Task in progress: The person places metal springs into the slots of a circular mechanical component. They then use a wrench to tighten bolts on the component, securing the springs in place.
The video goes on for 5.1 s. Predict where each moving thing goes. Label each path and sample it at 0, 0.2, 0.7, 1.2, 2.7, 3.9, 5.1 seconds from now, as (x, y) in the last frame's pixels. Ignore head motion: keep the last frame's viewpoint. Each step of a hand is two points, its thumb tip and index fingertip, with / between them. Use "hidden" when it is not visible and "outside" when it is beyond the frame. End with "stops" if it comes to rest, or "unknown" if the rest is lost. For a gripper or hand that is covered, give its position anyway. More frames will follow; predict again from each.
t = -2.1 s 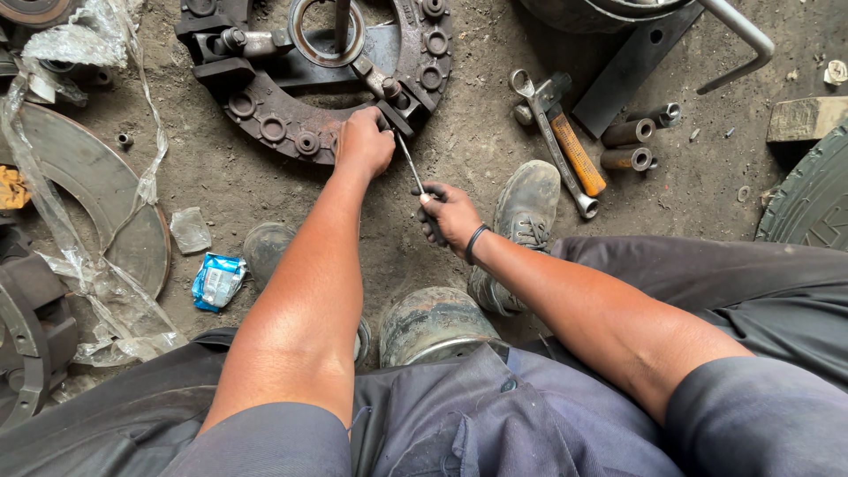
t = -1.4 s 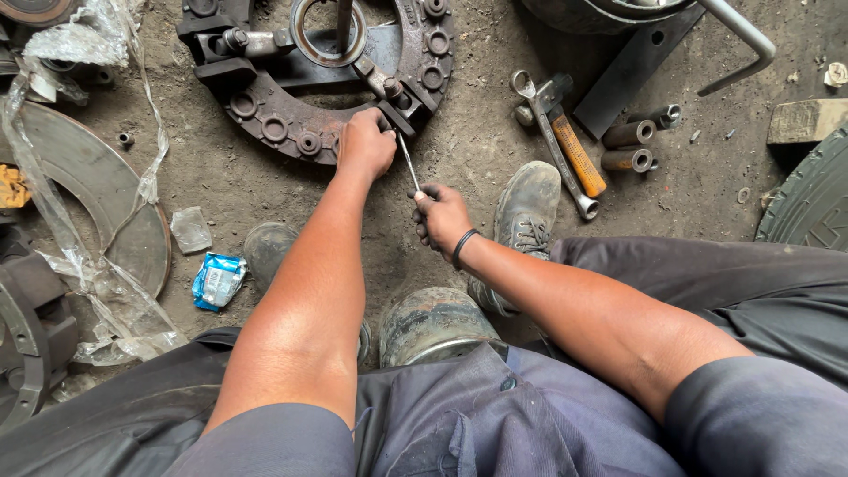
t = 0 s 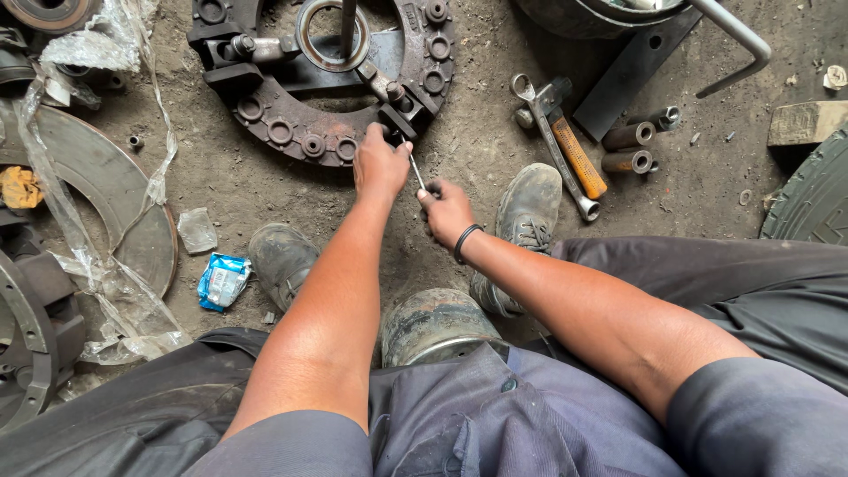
black-handled screwdriver: (423, 187) (421, 194) (423, 175) (425, 168) (420, 161) (376, 145) (355, 88)
left hand: (408, 142)/(386, 137) (411, 151)/(402, 161) (417, 151)/(411, 159) (415, 144)/(418, 151) (417, 146)/(391, 138) (388, 151)/(382, 148) (374, 86)/(376, 106)
right hand: (420, 191)/(419, 193) (419, 190)/(413, 192) (425, 186)/(427, 184) (426, 189)/(432, 176) (436, 192)/(425, 165) (405, 110)/(409, 113) (560, 16)/(564, 26)

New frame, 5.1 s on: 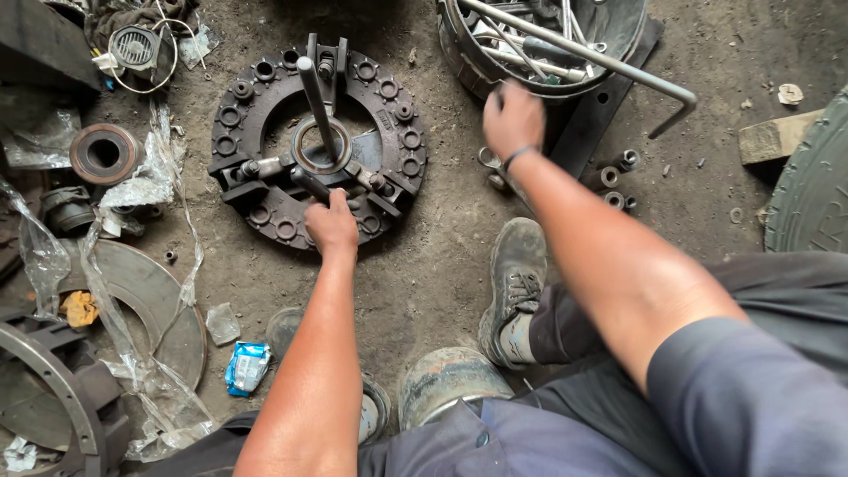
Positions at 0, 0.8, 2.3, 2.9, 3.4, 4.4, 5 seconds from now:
black-handled screwdriver: (322, 192) (311, 181) (325, 216) (342, 219) (377, 270) (380, 283) (421, 207)
long green-handled screwdriver: hidden hidden (416, 270) (423, 267) (423, 300) (373, 283) (327, 278)
left hand: (338, 188)/(345, 202) (327, 177)/(334, 198) (333, 196)/(343, 200) (356, 219)/(358, 219) (380, 291)/(398, 263) (375, 252)/(346, 233) (336, 276)/(326, 283)
right hand: (492, 97)/(500, 104) (543, 41)/(544, 33) (444, 289)/(431, 277) (450, 287)/(430, 270) (403, 269)/(412, 303) (388, 294)/(384, 307) (415, 220)/(424, 230)

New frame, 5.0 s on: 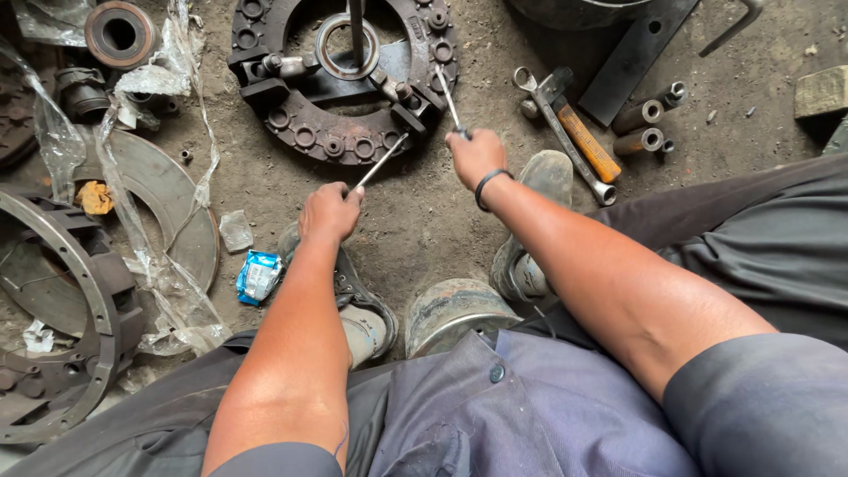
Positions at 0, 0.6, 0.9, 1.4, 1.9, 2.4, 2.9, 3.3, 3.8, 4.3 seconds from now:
black-handled screwdriver: (456, 122) (438, 164) (434, 176) (431, 173) (427, 173) (428, 173) (420, 159) (434, 162) (417, 161) (435, 154)
long green-handled screwdriver: (352, 191) (356, 188) (352, 189) (350, 190) (347, 191) (347, 190) (346, 189) (352, 190) (381, 194) (404, 197)
left hand: (362, 189)/(351, 198) (364, 185)/(351, 197) (361, 185)/(349, 201) (359, 185)/(347, 200) (358, 186)/(347, 201) (357, 185)/(346, 200) (357, 184)/(348, 200) (367, 185)/(356, 195) (404, 195)/(392, 193) (414, 197)/(412, 197)
right hand: (449, 135)/(457, 149) (434, 178)/(449, 187) (428, 185)/(442, 196) (426, 177)/(436, 200) (424, 179)/(433, 202) (423, 178)/(431, 201) (416, 161)/(428, 186) (436, 176)/(453, 173) (430, 177)/(439, 169) (445, 161)/(461, 154)

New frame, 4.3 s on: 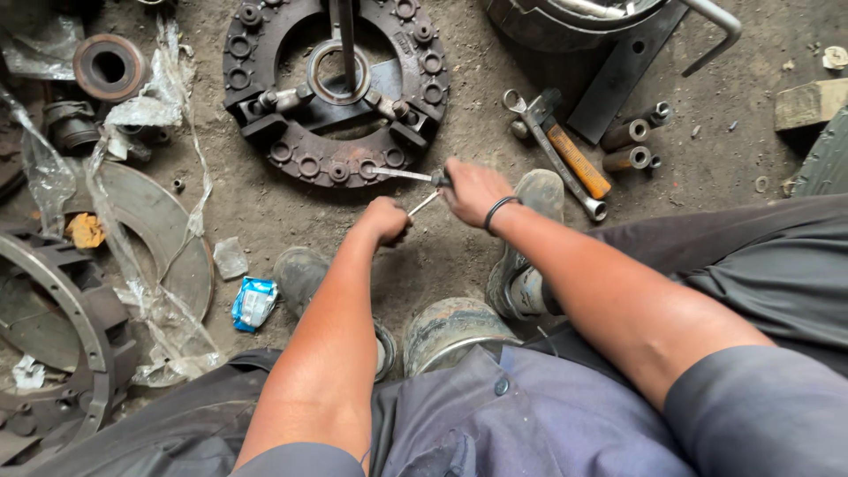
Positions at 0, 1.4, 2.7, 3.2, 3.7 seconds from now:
black-handled screwdriver: (429, 178) (595, 23) hidden hidden hidden
long green-handled screwdriver: (400, 219) hidden outside stops
left hand: (410, 218)/(408, 218) (399, 152)/(389, 141) (401, 149)/(392, 150) (396, 159)/(392, 162) (393, 156)/(396, 158)
right hand: (440, 184)/(455, 177) (598, 34)/(599, 11) (568, 9)/(586, 1) (567, 14)/(563, 9) (554, 17)/(553, 12)

